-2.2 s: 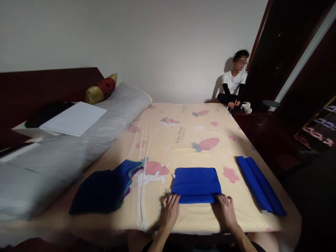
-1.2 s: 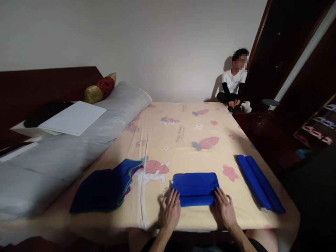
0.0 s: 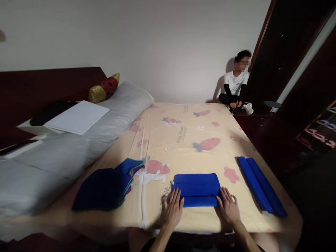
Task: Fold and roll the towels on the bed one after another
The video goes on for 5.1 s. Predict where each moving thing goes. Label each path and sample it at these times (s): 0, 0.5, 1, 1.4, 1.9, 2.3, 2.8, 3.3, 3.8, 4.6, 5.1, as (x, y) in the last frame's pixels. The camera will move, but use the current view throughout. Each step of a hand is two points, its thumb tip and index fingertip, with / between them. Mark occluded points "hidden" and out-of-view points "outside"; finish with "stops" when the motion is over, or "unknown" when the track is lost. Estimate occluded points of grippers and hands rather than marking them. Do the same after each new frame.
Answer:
left hand: (182, 199)/(181, 189) (186, 197)/(186, 187) (191, 196)/(191, 185) (188, 200)/(192, 190) (175, 194)/(175, 184) (176, 211)/(182, 199) (177, 200)/(183, 195) (190, 198)/(192, 192) (173, 190)/(175, 186) (176, 180)/(178, 176) (175, 191)/(177, 181)
right hand: (218, 198)/(218, 189) (216, 195)/(216, 186) (206, 195)/(205, 186) (205, 199)/(202, 189) (216, 193)/(217, 184) (222, 212)/(214, 199) (217, 201)/(212, 196) (202, 199)/(199, 191) (219, 189)/(216, 186) (215, 179)/(213, 177) (215, 190)/(215, 182)

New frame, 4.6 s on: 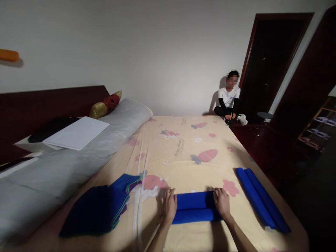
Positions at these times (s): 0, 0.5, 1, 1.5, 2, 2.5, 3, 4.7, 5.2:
blue towel with white tag: (196, 207) (196, 207) (195, 205) (197, 207) (195, 204) (196, 211) (195, 209) (212, 224) (253, 214)
left hand: (174, 196)/(177, 191) (174, 208)/(176, 197) (173, 229)/(181, 215) (177, 211)/(182, 204) (183, 214)/(186, 198) (177, 213)/(181, 205) (193, 218)/(197, 201) unknown
right hand: (215, 193)/(213, 191) (216, 205)/(215, 196) (225, 226)/(215, 212) (217, 209)/(213, 204) (210, 213)/(205, 199) (218, 214)/(211, 203) (200, 218)/(196, 201) (210, 228)/(210, 215) (260, 207)/(262, 197)

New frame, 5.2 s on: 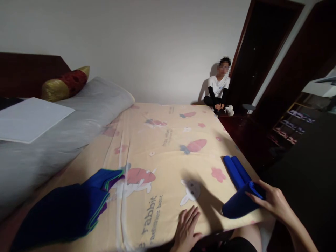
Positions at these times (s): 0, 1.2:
blue towel with white tag: (243, 200) (245, 177)
right hand: (249, 194)/(250, 184) (256, 195)/(260, 194)

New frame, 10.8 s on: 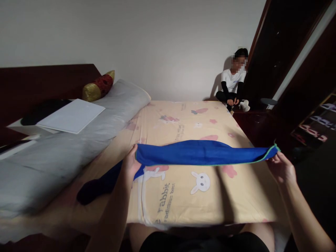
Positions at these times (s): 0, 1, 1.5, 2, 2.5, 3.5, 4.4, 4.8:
blue towel with green trim: (202, 153) (199, 174) (201, 177) (201, 183) stops
left hand: (138, 144)/(140, 143) (157, 200)/(152, 197) (149, 204)/(145, 204) (145, 213)/(141, 213) (154, 187)/(152, 182) (167, 191)/(163, 180) (176, 186)/(175, 176) (192, 177)/(193, 169)
right hand: (277, 152)/(277, 152) (244, 188)/(246, 185) (262, 207)/(262, 209) (266, 218)/(267, 219) (263, 196)/(263, 201) (235, 193)/(238, 182) (226, 188)/(228, 178) (211, 178)/(210, 170)

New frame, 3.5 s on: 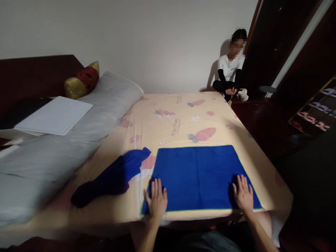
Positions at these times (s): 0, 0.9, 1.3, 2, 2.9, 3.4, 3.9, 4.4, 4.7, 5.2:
blue towel with green trim: (198, 178) (198, 178) (198, 178) (198, 178) (198, 178) (197, 178) (198, 175) (194, 156) (192, 182) (190, 152)
left hand: (165, 188)/(160, 177) (174, 183)/(173, 172) (189, 172)/(190, 164) (192, 159)/(192, 151) (197, 153)/(197, 147) (196, 147)/(197, 146) (194, 139)/(194, 139) (140, 144)/(140, 140) (127, 170)/(131, 160) (138, 143)/(137, 141)
right hand: (233, 185)/(237, 175) (225, 181)/(226, 171) (209, 172)/(208, 164) (197, 159)/(195, 152) (192, 212)/(189, 196) unknown

